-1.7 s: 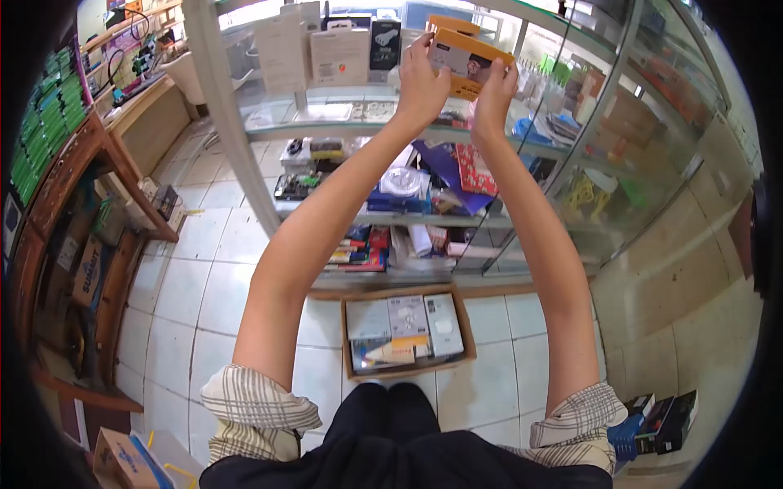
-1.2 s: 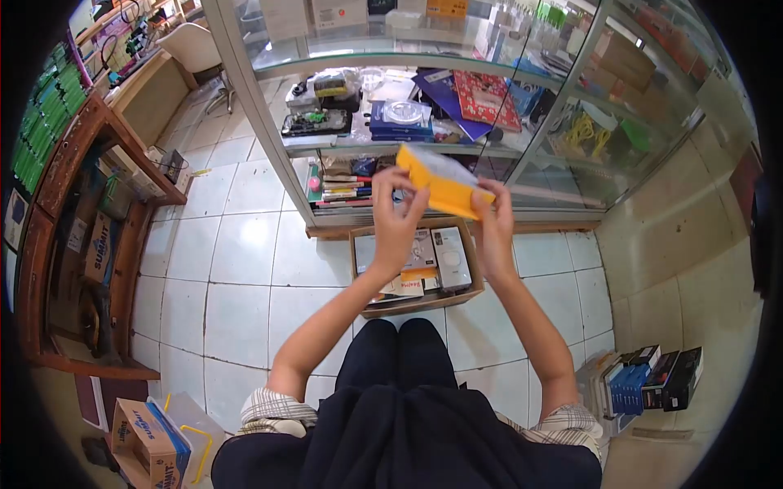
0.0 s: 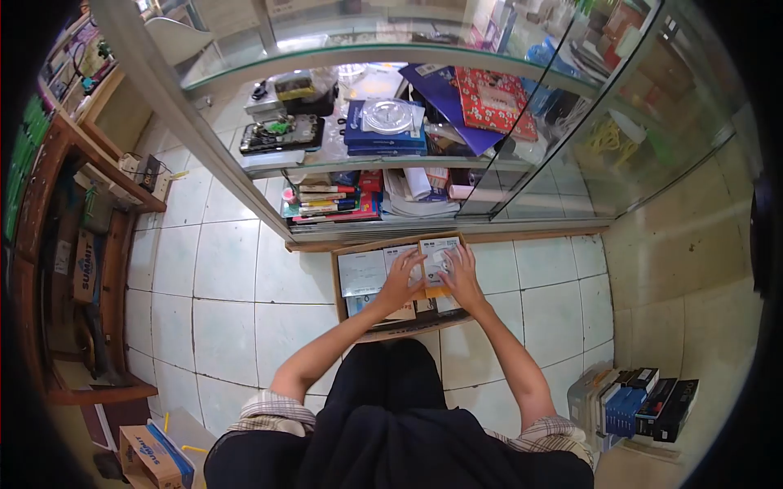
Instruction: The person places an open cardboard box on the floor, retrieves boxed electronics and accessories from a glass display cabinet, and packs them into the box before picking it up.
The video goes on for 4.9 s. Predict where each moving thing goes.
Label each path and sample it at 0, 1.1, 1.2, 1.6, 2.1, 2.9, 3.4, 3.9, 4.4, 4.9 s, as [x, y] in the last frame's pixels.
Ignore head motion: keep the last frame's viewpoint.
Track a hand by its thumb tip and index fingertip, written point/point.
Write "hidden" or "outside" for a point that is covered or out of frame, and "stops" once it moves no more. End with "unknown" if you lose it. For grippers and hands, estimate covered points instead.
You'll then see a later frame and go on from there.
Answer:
orange and grey earbuds box: hidden outside outside outside outside [443, 263] stops
left hand: [425, 282]/[424, 256] outside outside outside [427, 8]/outside [430, 280]/[423, 266] [435, 281]/[429, 263] [452, 119]/[440, 54] outside outside
right hand: [441, 274]/[449, 252] outside outside outside [589, 13]/[541, 5] [455, 289]/[455, 275] [455, 281]/[456, 267] [486, 137]/[498, 83] outside outside

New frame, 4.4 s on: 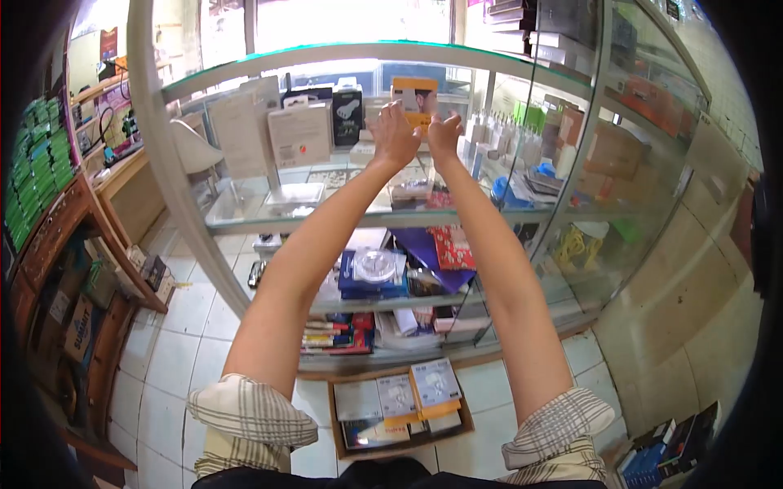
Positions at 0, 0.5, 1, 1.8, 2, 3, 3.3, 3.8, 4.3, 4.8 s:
orange and grey earbuds box: [415, 103] [413, 104] [427, 111] [422, 380] [436, 385] stops
small white box: [369, 159] [369, 159] [369, 159] [369, 159] [369, 159] [369, 159] [369, 159] [372, 150] [373, 173] [383, 402]
left hand: [420, 129]/[397, 101] [407, 122]/[390, 89] [411, 120]/[400, 89] [410, 401]/[393, 391] [418, 407]/[416, 396] [410, 395]/[403, 367] [377, 293]/[353, 245] [371, 160]/[348, 141] [374, 183]/[358, 154] [375, 403]/[367, 394]
right hand: [434, 112]/[454, 112] [421, 117]/[438, 108] [436, 119]/[453, 115] [454, 382]/[453, 363] [453, 386]/[458, 368] [449, 375]/[450, 360] [441, 261]/[447, 228] [372, 162]/[396, 137] [385, 194]/[389, 158] [398, 408]/[391, 393]

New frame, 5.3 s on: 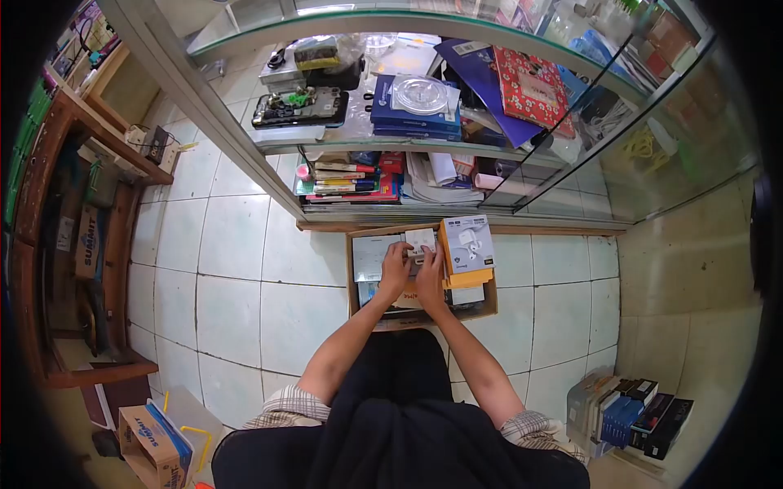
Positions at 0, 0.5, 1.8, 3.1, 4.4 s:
small white box: [420, 242] [422, 261] [422, 261] hidden hidden
small white box: hidden hidden outside [423, 241] [423, 243]
left hand: [409, 261]/[409, 247] [427, 230]/[426, 193] outside [420, 256]/[410, 237] outside
right hand: [425, 267]/[426, 249] [451, 223]/[459, 181] outside [420, 266]/[421, 247] outside

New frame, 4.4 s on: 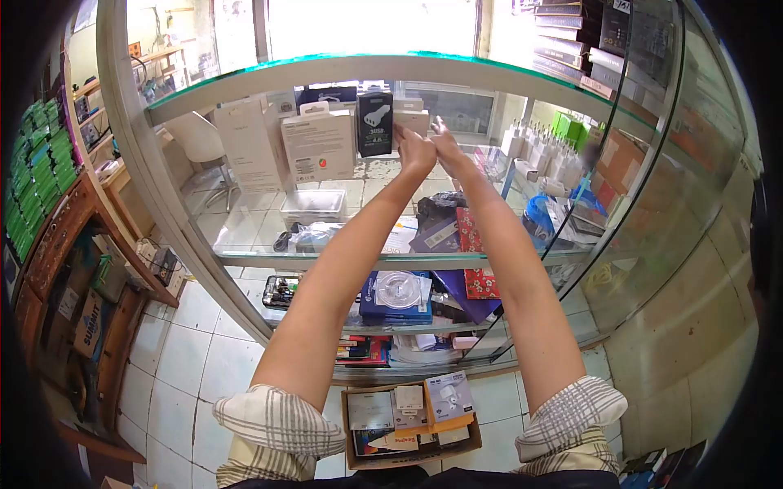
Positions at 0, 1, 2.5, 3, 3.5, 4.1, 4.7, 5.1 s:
white accessory box with hang tab: [412, 127] [435, 308] [411, 398] [411, 398] [411, 398] [411, 398] [411, 398] hidden
white accessory box with hang tab: [409, 104] [409, 104] [409, 104] [409, 104] [409, 122] [411, 120] [436, 158] [413, 411]
left hand: [425, 139]/[391, 122] [375, 315]/[399, 269] [433, 291]/[416, 243] [425, 138]/[403, 125] [430, 139]/[390, 128] [428, 139]/[402, 121] [418, 168]/[397, 143] [399, 426]/[382, 398]
right hand: [420, 140]/[439, 122] [468, 342]/[478, 311] [476, 269]/[500, 230] [417, 132]/[431, 117] [413, 126]/[422, 114] [413, 123]/[426, 113] [446, 164]/[447, 150] [420, 419]/[428, 393]

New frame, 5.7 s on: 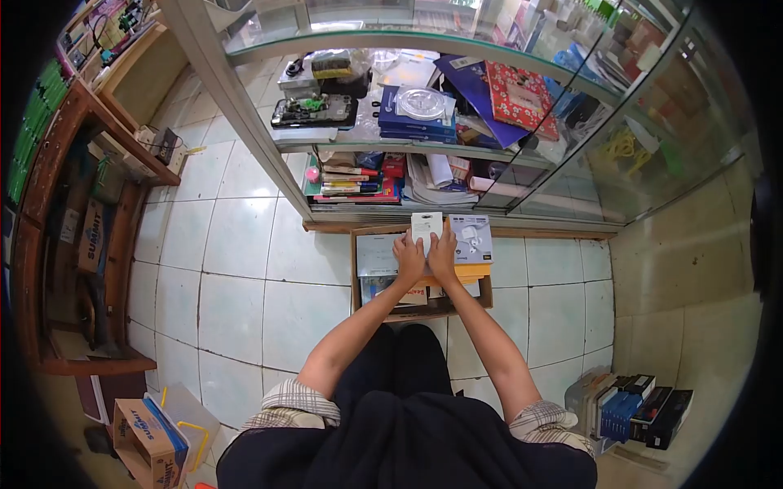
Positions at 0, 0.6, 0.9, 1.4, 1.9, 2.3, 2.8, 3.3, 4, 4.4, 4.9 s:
black car charger box: outside outside outside outside outside outside outside [427, 268] [397, 295] [398, 297] [396, 301]
left hand: [421, 241]/[409, 228] [420, 232]/[409, 220] [419, 205]/[398, 184] outside outside outside outside [415, 276]/[402, 245] [382, 297]/[368, 283] [381, 304]/[368, 286] [412, 245]/[408, 215]
right hand: [432, 234]/[446, 221] [431, 238]/[445, 222] [449, 217]/[464, 190] outside outside outside outside [443, 265]/[446, 246] [423, 295]/[424, 281] [418, 297]/[420, 285] [450, 247]/[445, 234]

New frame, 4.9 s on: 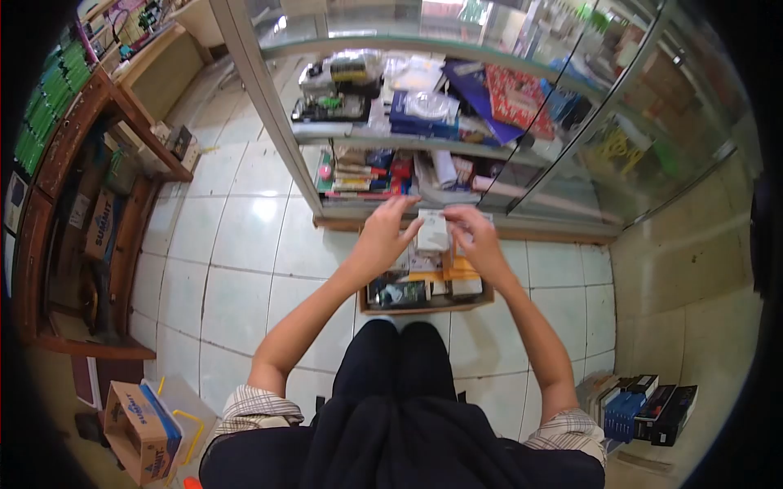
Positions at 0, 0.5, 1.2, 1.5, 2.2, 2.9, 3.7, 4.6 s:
black car charger box: outside outside outside outside outside [388, 257] [399, 289] [396, 288]
left hand: [419, 223]/[415, 197] outside outside outside outside [378, 251]/[356, 246] [381, 297]/[371, 279] [449, 3]/outside
right hand: [453, 227]/[449, 215] outside outside outside outside [413, 272]/[420, 261] [412, 290]/[426, 279] [481, 22]/[491, 1]

